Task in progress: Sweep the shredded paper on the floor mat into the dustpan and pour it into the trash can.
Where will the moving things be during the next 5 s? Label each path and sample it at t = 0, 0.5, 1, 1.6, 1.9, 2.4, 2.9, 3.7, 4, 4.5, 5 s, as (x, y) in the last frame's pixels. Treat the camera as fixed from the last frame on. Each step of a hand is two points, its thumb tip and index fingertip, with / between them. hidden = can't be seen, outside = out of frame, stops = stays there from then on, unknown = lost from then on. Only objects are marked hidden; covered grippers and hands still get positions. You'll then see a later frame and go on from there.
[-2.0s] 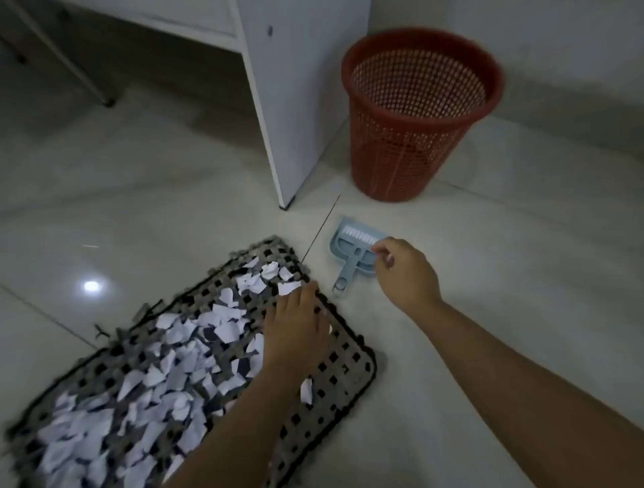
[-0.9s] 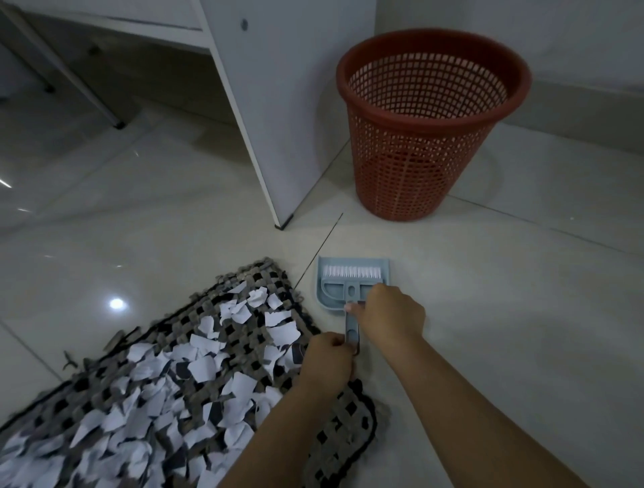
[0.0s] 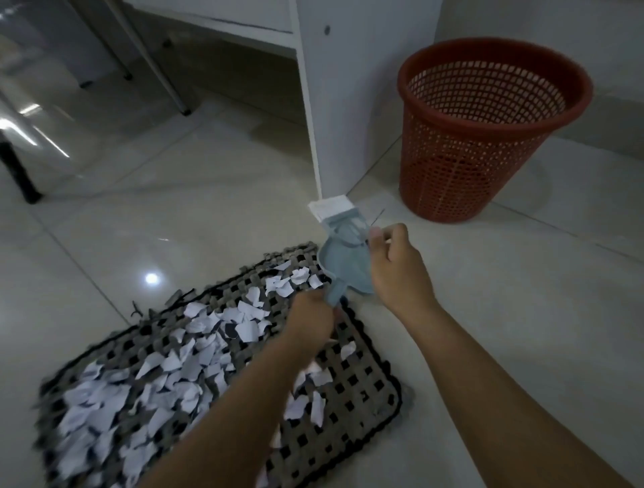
small light blue dustpan: (348, 265) (143, 318) (103, 419) (110, 422) (97, 434) (101, 432) (73, 445) (60, 467) (68, 464) stops
small light blue hand brush: (341, 220) (244, 295) (304, 306) (202, 374) (226, 297) (180, 363) (157, 358) (236, 431) (157, 434) (164, 391) (84, 438)
heap of shredded white paper: (191, 367) (191, 367) (191, 367) (190, 387) (182, 387) (171, 399) (169, 409) (164, 448) (129, 450) (132, 442) (78, 456)
left hand: (322, 310)/(340, 311) (68, 347)/(69, 359) (32, 447)/(13, 467) (35, 446)/(51, 449) (19, 444)/(34, 460) (26, 443)/(37, 458) outside/(7, 469) outside outside/(5, 479) (2, 462)/(9, 480) (7, 465)/(13, 484)
right hand: (369, 229)/(376, 242) (270, 284)/(275, 288) (324, 293)/(317, 309) (223, 340)/(217, 361) (244, 295)/(235, 315) (181, 343)/(190, 360) (164, 362)/(172, 362) (267, 396)/(247, 441) (183, 395)/(161, 444) (184, 381)/(165, 421) (106, 411)/(92, 451)

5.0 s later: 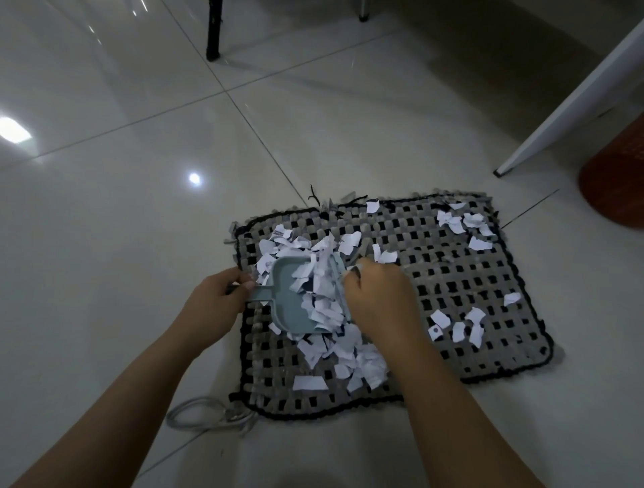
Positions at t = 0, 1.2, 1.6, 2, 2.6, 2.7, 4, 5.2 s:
small light blue dustpan: (296, 295) (279, 301) (244, 313) (244, 307) (262, 301) (262, 301) (242, 316) (246, 306)
small light blue hand brush: (341, 280) (360, 253) (313, 213) (290, 252) (306, 260) (303, 264) (263, 225) (291, 273)
heap of shredded white paper: (322, 292) (305, 291) (280, 293) (271, 294) (279, 295) (279, 294) (261, 307) (262, 303)
left hand: (250, 278)/(252, 294) (223, 299)/(233, 311) (177, 325)/(189, 335) (184, 324)/(196, 334) (206, 308)/(219, 317) (208, 307)/(220, 316) (188, 335)/(200, 344) (187, 312)/(201, 320)
right hand: (354, 266)/(365, 291) (380, 230)/(386, 253) (329, 212)/(329, 210) (301, 250)/(307, 260) (322, 262)/(327, 279) (317, 264)/(324, 281) (284, 219)/(276, 218) (308, 275)/(315, 292)

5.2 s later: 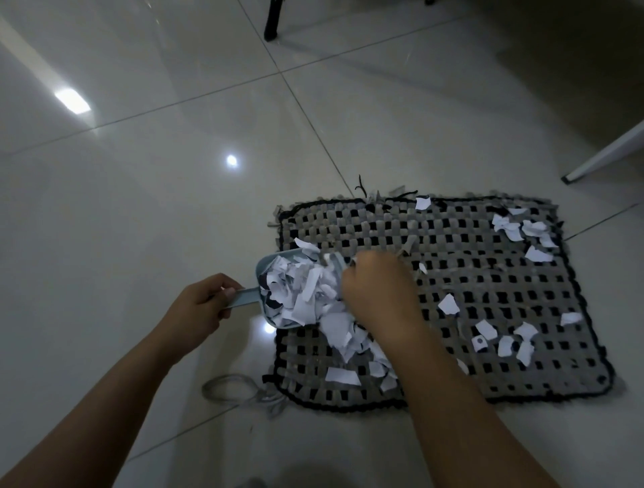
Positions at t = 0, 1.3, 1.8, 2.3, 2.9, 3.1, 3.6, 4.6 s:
small light blue dustpan: (287, 291) (310, 319) (315, 319) (313, 321) (311, 317) (311, 316) (332, 284) outside
small light blue hand brush: (340, 264) (434, 325) (370, 294) (391, 268) (379, 245) (362, 276) (378, 271) outside
heap of shredded white paper: (304, 290) (330, 309) (329, 303) (335, 303) (332, 298) (330, 296) (338, 262) outside
left hand: (231, 289)/(243, 299) (253, 310)/(265, 321) (261, 314)/(267, 325) (270, 317)/(261, 343) (268, 315)/(260, 342) (269, 316)/(261, 342) (292, 281)/(285, 311) outside
right hand: (356, 267)/(365, 286) (443, 321)/(446, 352) (388, 285)/(395, 315) (398, 275)/(400, 295) (397, 248)/(404, 267) (370, 280)/(373, 298) (363, 299)/(377, 311) outside

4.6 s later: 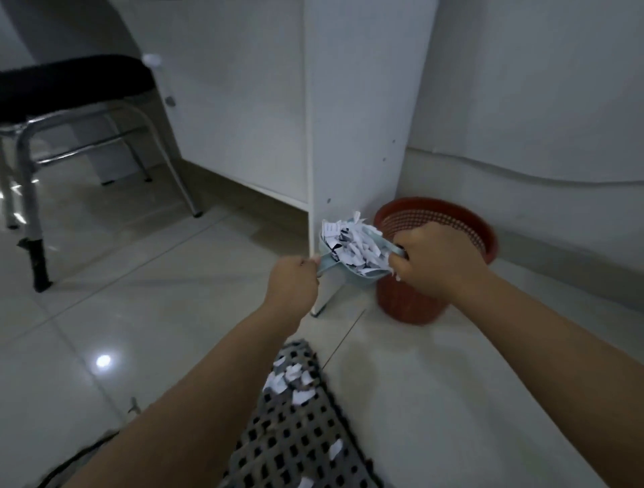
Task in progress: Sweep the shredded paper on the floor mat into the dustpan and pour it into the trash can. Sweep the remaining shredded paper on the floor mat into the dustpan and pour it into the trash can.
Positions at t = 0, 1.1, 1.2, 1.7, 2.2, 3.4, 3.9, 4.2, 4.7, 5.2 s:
small light blue dustpan: (351, 258) (425, 232) (421, 229) (338, 239) (151, 453) (124, 485) outside outside outside outside
small light blue hand brush: (388, 247) (439, 242) (438, 246) (394, 255) (279, 359) (248, 402) (214, 454) (272, 393) (263, 416) (280, 385)
heap of shredded white paper: (355, 244) hidden hidden hidden (396, 301) stops
left hand: (316, 255)/(318, 275) (403, 226)/(399, 228) (397, 224)/(396, 228) (288, 259)/(288, 267) (91, 474)/outside outside outside outside outside outside
right hand: (389, 243)/(400, 246) (457, 249)/(450, 256) (456, 250)/(451, 258) (418, 285)/(406, 280) (297, 358)/(295, 361) (255, 393)/(264, 394) (223, 454)/(229, 467) (284, 387)/(289, 388) (280, 393)/(283, 402) (291, 374)/(295, 382)

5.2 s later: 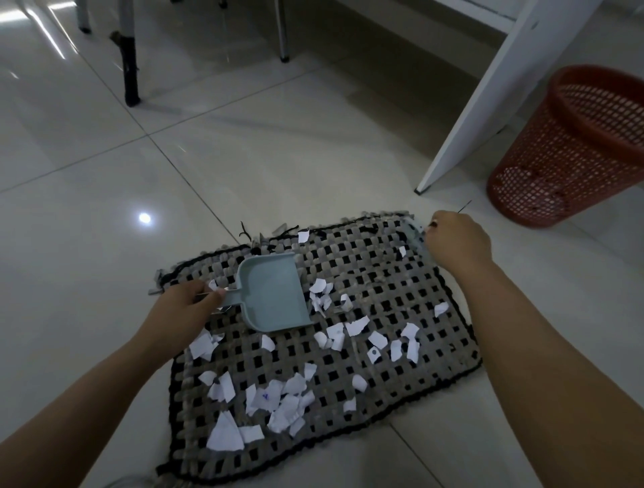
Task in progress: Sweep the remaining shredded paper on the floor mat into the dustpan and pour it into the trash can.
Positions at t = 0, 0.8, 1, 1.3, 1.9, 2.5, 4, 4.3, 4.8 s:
small light blue dustpan: (272, 293) (275, 294) (263, 300) (250, 322) (168, 334) (158, 345) (141, 373) (212, 380) (218, 387)
small light blue hand brush: (416, 236) (357, 281) (429, 285) (432, 317) (266, 366) (273, 375) (336, 295) (352, 328) (275, 339)
smaller bunch of white paper scraps: (283, 400) (283, 400) (283, 400) (283, 400) (272, 402) (298, 366) (299, 339) (299, 339) (267, 358)
left hand: (222, 285)/(217, 308) (225, 285)/(218, 308) (213, 288)/(205, 312) (189, 304)/(182, 330) (89, 355)/(89, 383) (77, 364)/(76, 395) (63, 373)/(48, 402) (145, 377)/(128, 410) (156, 402)/(139, 440)
right hand: (434, 227)/(433, 237) (381, 267)/(375, 278) (460, 269)/(458, 285) (443, 300)/(448, 323) (273, 341)/(286, 368) (288, 330)/(297, 347) (368, 274)/(372, 299) (369, 306)/(374, 330) (291, 335)/(294, 353)

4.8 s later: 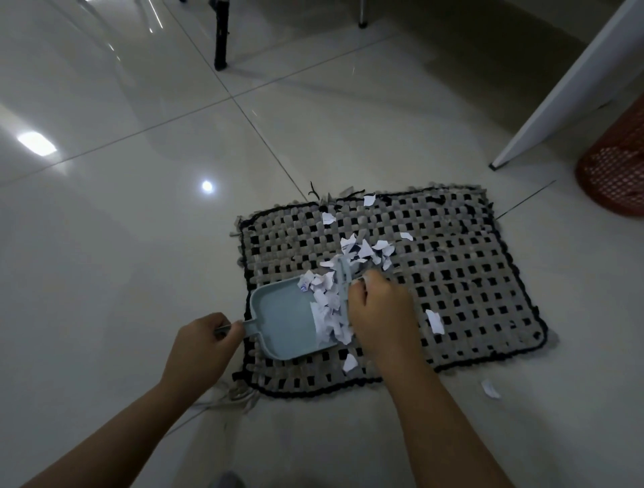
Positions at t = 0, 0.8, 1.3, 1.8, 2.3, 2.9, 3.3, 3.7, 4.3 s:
small light blue dustpan: (288, 318) (284, 315) (282, 309) (278, 311) (290, 327) (290, 310) (297, 307) (294, 306) (246, 304)
small light blue hand brush: (345, 281) (326, 278) (332, 260) (421, 296) (381, 317) (367, 262) (339, 268) (341, 259) (283, 240)
smaller bunch of white paper scraps: (332, 300) (319, 304) (316, 300) (301, 311) (311, 321) (302, 305) (307, 301) (303, 303) (254, 302)
left hand: (239, 319)/(226, 345) (234, 315)/(225, 341) (233, 312)/(226, 336) (227, 305)/(221, 326) (238, 315)/(233, 335) (242, 310)/(236, 333) (251, 310)/(243, 335) (241, 309)/(236, 334) (198, 319)/(191, 344)
right hand: (361, 278)/(360, 297) (341, 278)/(344, 289) (339, 261)/(341, 267) (456, 280)/(458, 308) (389, 305)/(389, 321) (389, 255)/(390, 267) (350, 278)/(349, 275) (358, 239)/(361, 254) (295, 241)/(295, 244)

